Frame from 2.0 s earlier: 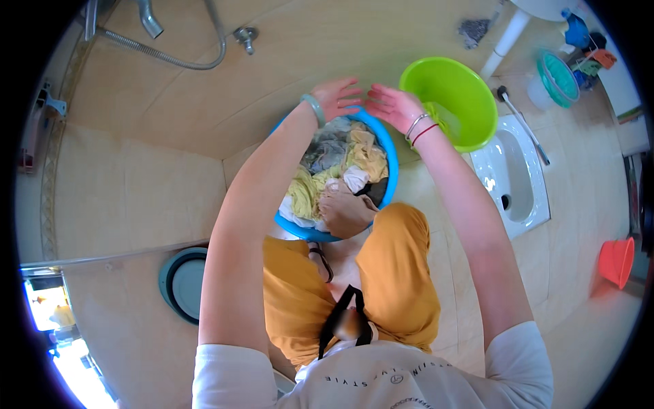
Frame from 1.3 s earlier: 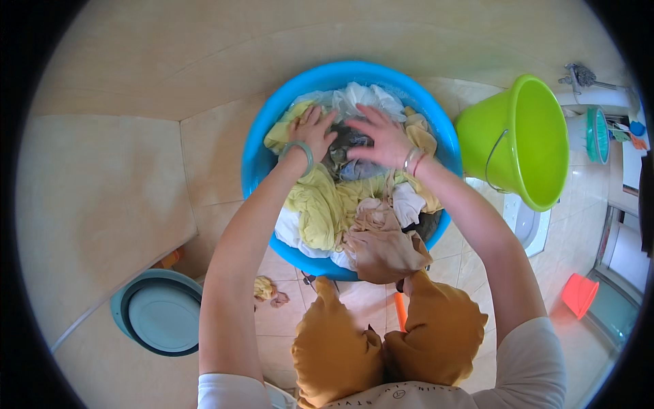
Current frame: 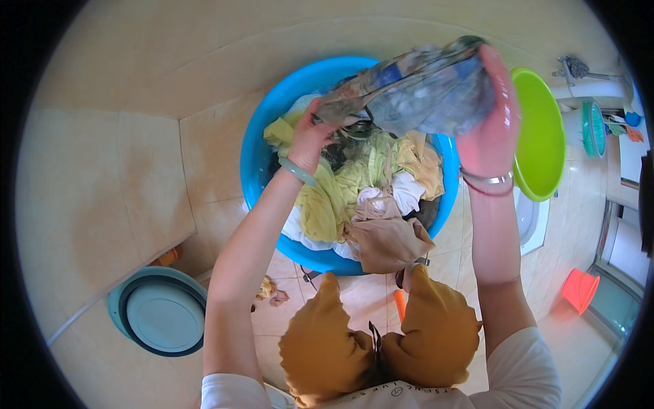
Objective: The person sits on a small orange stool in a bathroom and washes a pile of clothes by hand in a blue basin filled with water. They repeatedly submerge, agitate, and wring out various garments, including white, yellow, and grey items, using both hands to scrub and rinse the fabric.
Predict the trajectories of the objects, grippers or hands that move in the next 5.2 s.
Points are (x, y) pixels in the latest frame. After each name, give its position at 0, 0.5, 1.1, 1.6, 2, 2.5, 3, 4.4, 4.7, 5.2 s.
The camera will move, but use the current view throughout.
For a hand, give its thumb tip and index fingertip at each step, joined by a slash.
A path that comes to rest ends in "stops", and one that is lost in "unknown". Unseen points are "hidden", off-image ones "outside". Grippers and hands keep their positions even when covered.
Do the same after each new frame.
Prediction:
grey patterned garment: (419, 90) (334, 132) (337, 129) (364, 121) (351, 145) (333, 138) (353, 125) (337, 143) (345, 142) (371, 119)
left hand: (340, 124)/(328, 97) (325, 140)/(308, 114) (306, 122)/(334, 120) (309, 126)/(329, 117) (324, 134)/(328, 128) (328, 147)/(315, 123) (322, 115)/(338, 116) (325, 143)/(316, 128) (331, 121)/(347, 125) (321, 110)/(341, 110)
right hand: (463, 76)/(474, 42) (347, 148)/(341, 119) (335, 152)/(335, 136) (313, 184)/(316, 178) (349, 121)/(354, 120) (344, 144)/(346, 130) (330, 178)/(322, 170) (346, 145)/(339, 130) (346, 142)/(342, 133) (308, 188)/(309, 180)

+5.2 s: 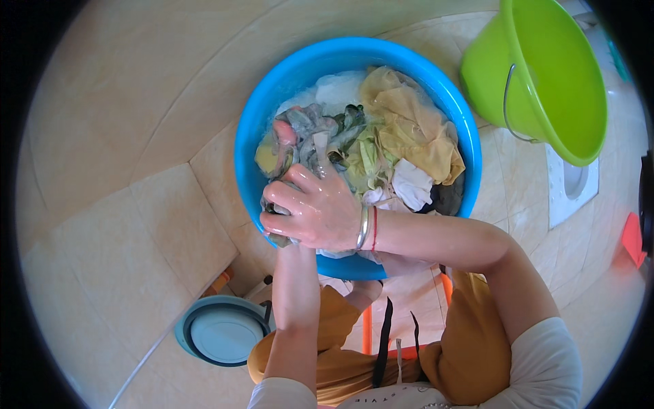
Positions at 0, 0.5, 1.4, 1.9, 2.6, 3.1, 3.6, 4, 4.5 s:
grey patterned garment: (315, 138) (323, 159) (315, 137) (331, 135) (340, 135) (322, 147) (333, 149) (327, 150) (316, 147)
left hand: (277, 135)/(301, 124) (290, 133)/(309, 123) (302, 124)/(323, 115) (285, 120)/(307, 106) (283, 129)/(300, 117) (277, 169)/(283, 152) (277, 175)/(259, 163) (283, 153)/(284, 145) (246, 138)/(258, 129)
right hand: (286, 225)/(280, 221) (307, 143)/(315, 135) (320, 179)/(310, 179) (293, 223)/(293, 216) (391, 171)/(391, 165) (382, 123)/(371, 114) (442, 157)/(428, 159) (413, 131)/(394, 122) (409, 128)/(386, 93)

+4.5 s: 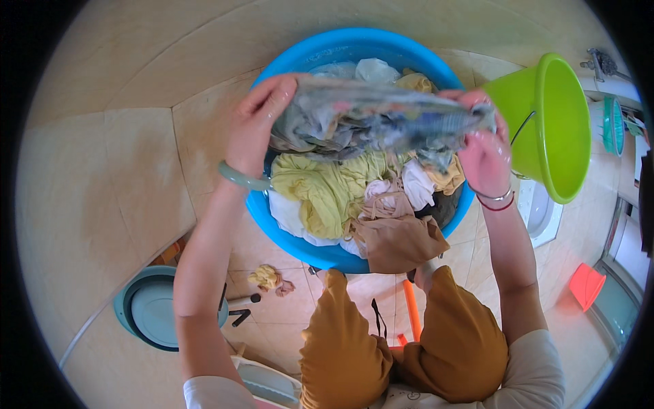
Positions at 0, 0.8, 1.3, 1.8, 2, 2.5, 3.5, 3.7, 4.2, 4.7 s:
grey patterned garment: (373, 119) (355, 131) (339, 96) (361, 108) (378, 98) (392, 109) hidden hidden (358, 120) (346, 133)
left hand: (289, 84)/(300, 81) (294, 112)/(296, 120) (327, 87)/(325, 52) (268, 70)/(277, 25) (265, 53)/(276, 11) (300, 36)/(290, 13) unknown
right hand: (468, 132)/(458, 96) (410, 125)/(414, 96) (365, 117)/(373, 104) (448, 88)/(459, 77) (476, 69)/(470, 65) (531, 91)/(512, 60) unknown

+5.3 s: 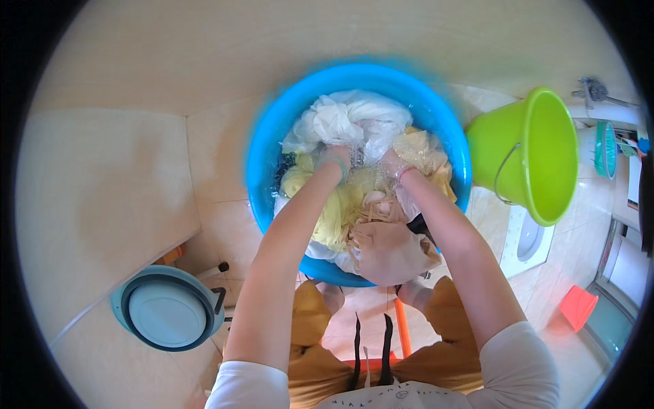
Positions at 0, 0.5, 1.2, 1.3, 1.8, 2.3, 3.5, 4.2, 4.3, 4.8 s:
grey patterned garment: (363, 158) (379, 130) (397, 139) (405, 121) (388, 170) (398, 147) (393, 147) (412, 164) (425, 169) (430, 191)
left hand: (346, 163)/(346, 157) (320, 97)/(342, 81) (396, 60)/(412, 47) (399, 112)/(406, 97) (348, 122)/(389, 122) (386, 136)/(408, 149) (368, 132)/(406, 130) (413, 147)/(433, 148) (416, 151)/(441, 149) (440, 179)/(457, 196)
right hand: (387, 168)/(383, 164) (441, 102)/(432, 87) (411, 111)/(419, 42) (394, 126)/(404, 88) (410, 233)/(419, 227) (414, 87)/(420, 73) (417, 126)/(408, 121) (470, 136)/(429, 112) (482, 128)/(431, 112) (417, 133)/(406, 133)

